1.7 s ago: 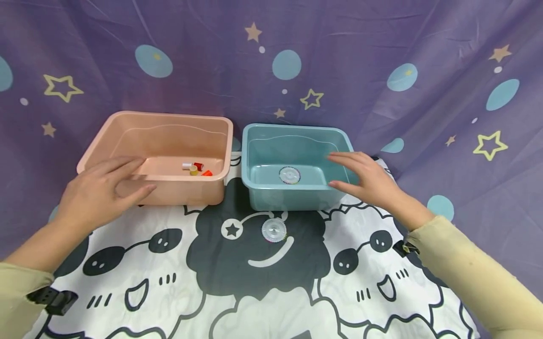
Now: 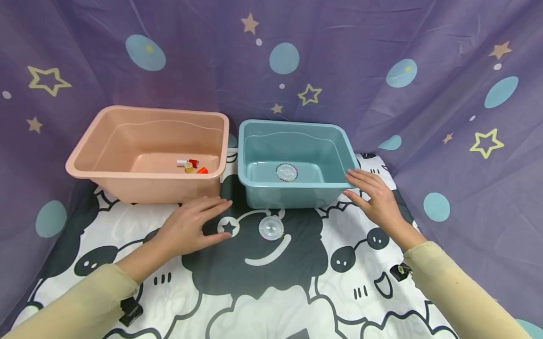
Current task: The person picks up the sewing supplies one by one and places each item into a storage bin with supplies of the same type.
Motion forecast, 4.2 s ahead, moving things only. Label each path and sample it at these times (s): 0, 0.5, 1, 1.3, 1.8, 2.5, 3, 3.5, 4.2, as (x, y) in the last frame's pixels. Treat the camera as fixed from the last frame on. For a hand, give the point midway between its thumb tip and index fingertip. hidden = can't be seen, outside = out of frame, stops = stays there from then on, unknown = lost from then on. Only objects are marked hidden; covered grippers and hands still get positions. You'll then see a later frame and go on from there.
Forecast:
left hand: (224, 221) (233, 223) (243, 224) (249, 224) (260, 226) (268, 225) (268, 227) (268, 230) (264, 233)

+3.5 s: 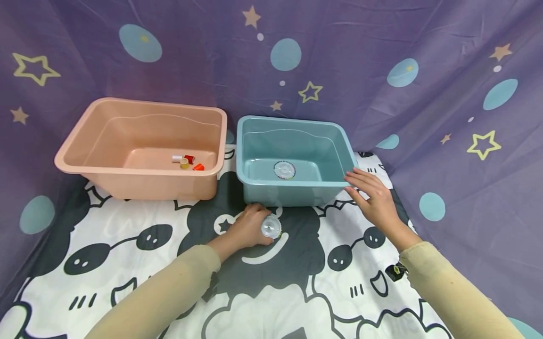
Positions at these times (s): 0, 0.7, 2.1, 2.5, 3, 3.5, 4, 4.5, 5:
round white wheel of sewing pins: (271, 228) (269, 231) (268, 230) (268, 231) (267, 227) (272, 227) (275, 230) (278, 222) (282, 195)
left hand: (265, 228) (262, 232) (266, 231) (266, 230) (266, 229) (271, 228) (276, 232) (280, 224) (283, 196)

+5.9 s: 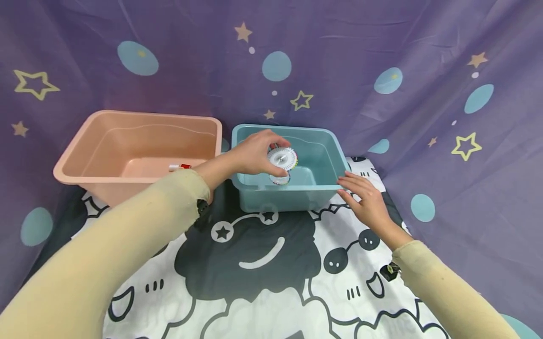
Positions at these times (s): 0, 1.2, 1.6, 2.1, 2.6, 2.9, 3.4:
round white wheel of sewing pins: (283, 158) (286, 152) (283, 153) (264, 183) stops
left hand: (282, 161) (283, 154) (280, 155) (279, 154) (277, 153) (271, 152) (252, 151)

